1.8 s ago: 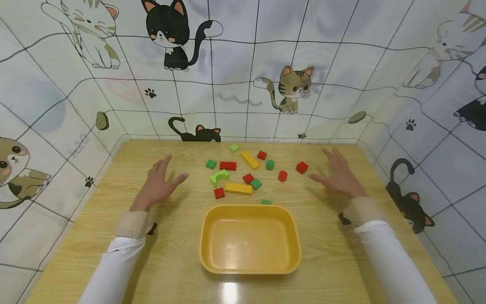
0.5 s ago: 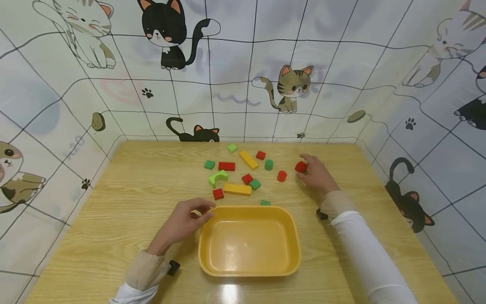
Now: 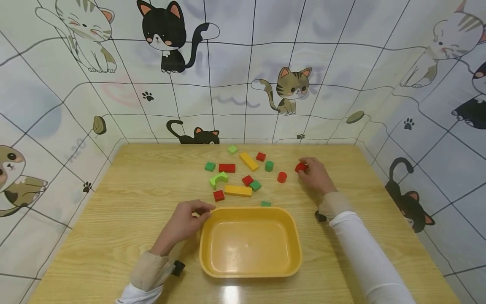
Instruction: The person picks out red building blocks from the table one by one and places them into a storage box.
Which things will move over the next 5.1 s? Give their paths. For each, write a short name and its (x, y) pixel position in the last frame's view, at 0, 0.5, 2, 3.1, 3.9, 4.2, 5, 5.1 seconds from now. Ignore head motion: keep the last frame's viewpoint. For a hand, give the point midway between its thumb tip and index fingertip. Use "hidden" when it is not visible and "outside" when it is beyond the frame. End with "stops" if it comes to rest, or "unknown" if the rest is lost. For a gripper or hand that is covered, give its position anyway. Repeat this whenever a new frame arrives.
red cube block: (301, 167) (301, 168) (280, 163) (249, 185) (227, 215) (221, 227) (222, 235) (223, 235)
right hand: (303, 165) (303, 166) (281, 164) (249, 188) (227, 218) (220, 229) (222, 238) (222, 238)

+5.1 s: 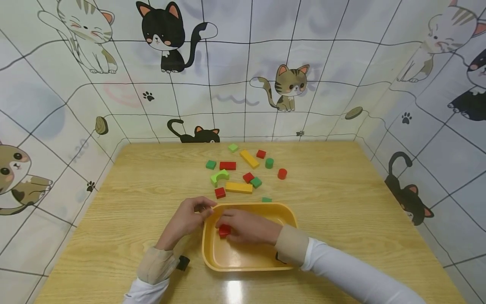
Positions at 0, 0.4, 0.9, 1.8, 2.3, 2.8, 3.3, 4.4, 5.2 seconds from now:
right hand: (224, 233) (224, 237) (222, 240) (225, 219) (237, 190) (258, 170) (274, 164) (282, 174) (283, 175)

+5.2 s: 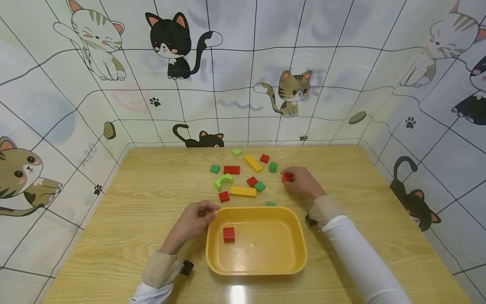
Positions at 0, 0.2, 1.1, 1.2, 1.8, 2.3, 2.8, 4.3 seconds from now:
red cylinder block: (286, 177) (286, 177) (281, 171) (279, 170) (263, 177) (250, 192) (244, 210) (246, 232)
right hand: (287, 179) (287, 178) (280, 173) (278, 173) (262, 180) (249, 195) (243, 214) (245, 238)

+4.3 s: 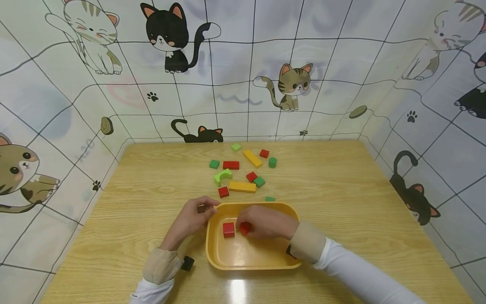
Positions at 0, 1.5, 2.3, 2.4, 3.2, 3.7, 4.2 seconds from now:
right hand: (245, 233) (238, 224) (256, 176) (258, 171) (264, 149) stops

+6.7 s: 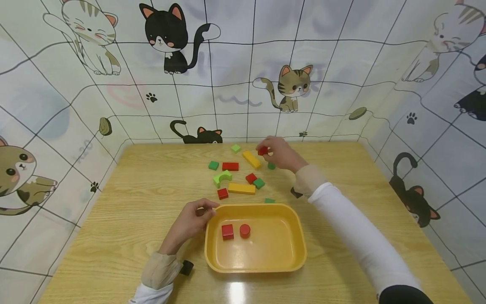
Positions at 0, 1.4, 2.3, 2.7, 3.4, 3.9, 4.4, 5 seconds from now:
flat red square block: (263, 151) (246, 186) (252, 206) (255, 216) (258, 227) (259, 230) stops
right hand: (263, 153) (247, 191) (252, 213) (256, 224) (260, 234) (261, 236) (264, 239) (262, 235)

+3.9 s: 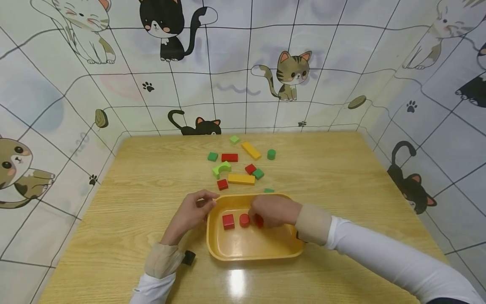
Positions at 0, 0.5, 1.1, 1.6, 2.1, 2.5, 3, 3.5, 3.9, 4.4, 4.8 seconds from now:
right hand: (261, 226) (264, 228) (262, 225) (256, 218) (249, 207) (241, 185) (242, 164) (244, 161) (245, 165) (248, 171) (249, 172)

